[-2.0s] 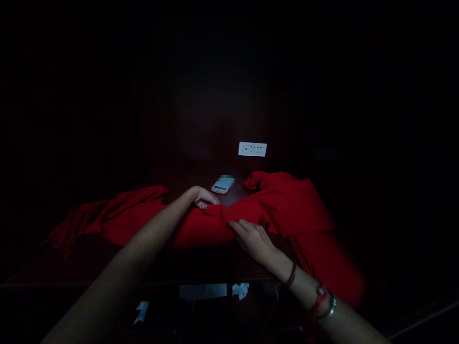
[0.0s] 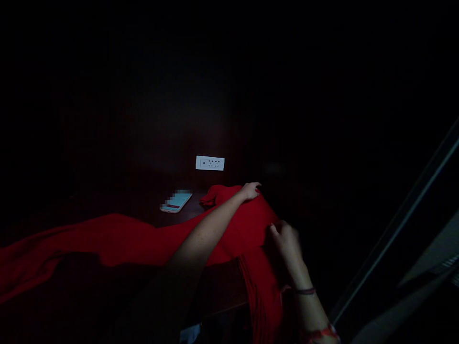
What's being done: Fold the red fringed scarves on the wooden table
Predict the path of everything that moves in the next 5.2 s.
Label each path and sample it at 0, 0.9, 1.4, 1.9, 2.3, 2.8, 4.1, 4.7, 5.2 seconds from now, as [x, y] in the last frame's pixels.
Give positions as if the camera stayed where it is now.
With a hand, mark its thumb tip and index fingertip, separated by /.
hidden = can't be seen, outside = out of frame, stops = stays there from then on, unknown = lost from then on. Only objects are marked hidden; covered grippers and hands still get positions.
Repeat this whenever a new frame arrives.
red fringed scarf: [179, 239] [175, 239] [171, 237] [170, 240] [168, 242] [170, 241] [174, 242] [174, 238] [173, 238]
left hand: [258, 194]/[262, 186] [163, 258]/[174, 244] [162, 236]/[168, 232] [202, 258]/[210, 240] [203, 243]/[213, 234] [207, 243]/[211, 238] [226, 248]/[227, 247] [213, 235]/[228, 229] [211, 218]/[210, 209]
right hand: [273, 224]/[272, 229] [240, 216]/[244, 204] [219, 254]/[211, 239] [227, 229]/[228, 223] [239, 257]/[233, 252] [240, 241]/[239, 237] [245, 242]/[242, 242] [246, 247]/[241, 243] [245, 251]/[238, 245]

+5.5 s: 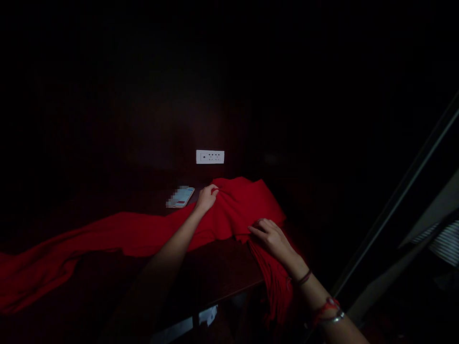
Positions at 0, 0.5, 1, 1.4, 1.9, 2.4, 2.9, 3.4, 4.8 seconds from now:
red fringed scarf: [184, 222] [185, 224] [187, 223] [191, 230] [182, 229] [175, 222] [174, 229] [171, 227] [180, 225]
left hand: [217, 192]/[220, 192] [229, 197]/[227, 191] [224, 198]/[224, 190] [191, 218]/[187, 203] [173, 240]/[184, 217] [150, 225]/[166, 218] [153, 228]/[159, 225] [146, 228]/[156, 224] [160, 217]/[164, 216]
right hand: [255, 235]/[247, 229] [260, 212]/[255, 202] [249, 194]/[249, 185] [216, 216]/[215, 195] [193, 241]/[190, 232] [186, 228]/[182, 220] [184, 222]/[179, 227] [181, 235]/[173, 223] [229, 230]/[221, 222]

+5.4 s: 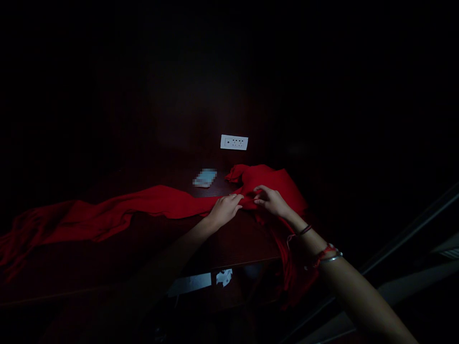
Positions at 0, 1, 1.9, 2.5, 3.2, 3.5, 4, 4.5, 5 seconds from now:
left hand: [241, 207]/[244, 200] [240, 212]/[239, 212] [237, 225]/[239, 223] [236, 209]/[238, 203] [242, 192]/[238, 176] [237, 180]/[236, 172] [238, 187]/[239, 178] [198, 214]/[204, 206] [193, 201]/[193, 201]
right hand: [256, 202]/[253, 192] [267, 209]/[265, 211] [263, 220]/[260, 219] [256, 226]/[254, 225] [256, 226]/[250, 223] [256, 226]/[250, 224] [257, 226]/[250, 223] [224, 223]/[220, 210] [215, 208]/[211, 195]

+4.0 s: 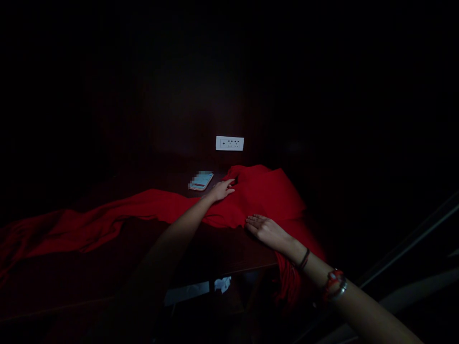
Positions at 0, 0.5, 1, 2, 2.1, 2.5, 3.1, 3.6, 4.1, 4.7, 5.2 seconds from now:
red fringed scarf: [209, 212] [203, 208] [196, 208] [200, 208] [201, 207] [200, 210] [202, 210] [201, 209] [203, 210] [203, 212] [206, 212]
left hand: [233, 189]/[234, 179] [190, 219]/[198, 210] [185, 206]/[186, 205] [201, 213]/[204, 212] [201, 212]/[203, 212] [212, 224]/[214, 215] [213, 217]/[213, 218] [218, 224]/[216, 223] [222, 230]/[224, 221] [232, 217]/[236, 209] [214, 206]/[217, 195]
right hand: [252, 230]/[245, 227] [218, 228]/[214, 213] [209, 212]/[205, 199] [214, 211]/[210, 207] [215, 215]/[213, 209] [226, 213]/[225, 215] [235, 224]/[234, 216] [240, 223]/[236, 223] [250, 226]/[245, 224] [247, 230]/[244, 229] [248, 228]/[243, 224]

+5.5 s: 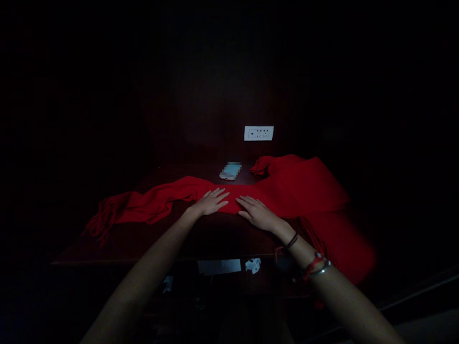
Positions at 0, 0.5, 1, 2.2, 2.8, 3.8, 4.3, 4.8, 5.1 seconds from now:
left hand: [228, 202]/[229, 193] [228, 211]/[220, 192] [223, 212]/[207, 194] [222, 214]/[206, 194] stops
right hand: [241, 214]/[238, 201] [237, 208]/[236, 197] [240, 193]/[244, 186] [223, 200]/[216, 192] [234, 197]/[228, 192] [226, 193]/[223, 186] [217, 192]/[212, 187] [218, 196]/[214, 189] [234, 196]/[230, 183]

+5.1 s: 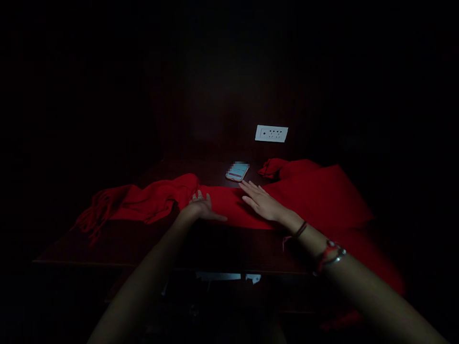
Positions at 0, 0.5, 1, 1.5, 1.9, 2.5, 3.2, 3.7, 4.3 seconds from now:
red fringed scarf: [235, 205] [240, 207] [242, 199] [245, 201] [246, 200] [246, 202] stops
left hand: [227, 218]/[208, 193] [239, 219]/[237, 201] [232, 216]/[251, 206] [240, 212]/[244, 209] [240, 210]/[240, 209] [248, 222]/[250, 216] [260, 211]/[265, 202] [266, 208]/[269, 199] [259, 210]/[248, 193]
right hand: [242, 201]/[238, 186] [260, 226]/[252, 211] [271, 216]/[264, 208] [273, 214]/[268, 208] [273, 215]/[268, 212] [280, 218]/[273, 216] [281, 226]/[270, 218] [272, 225]/[273, 213] [280, 198]/[274, 190]

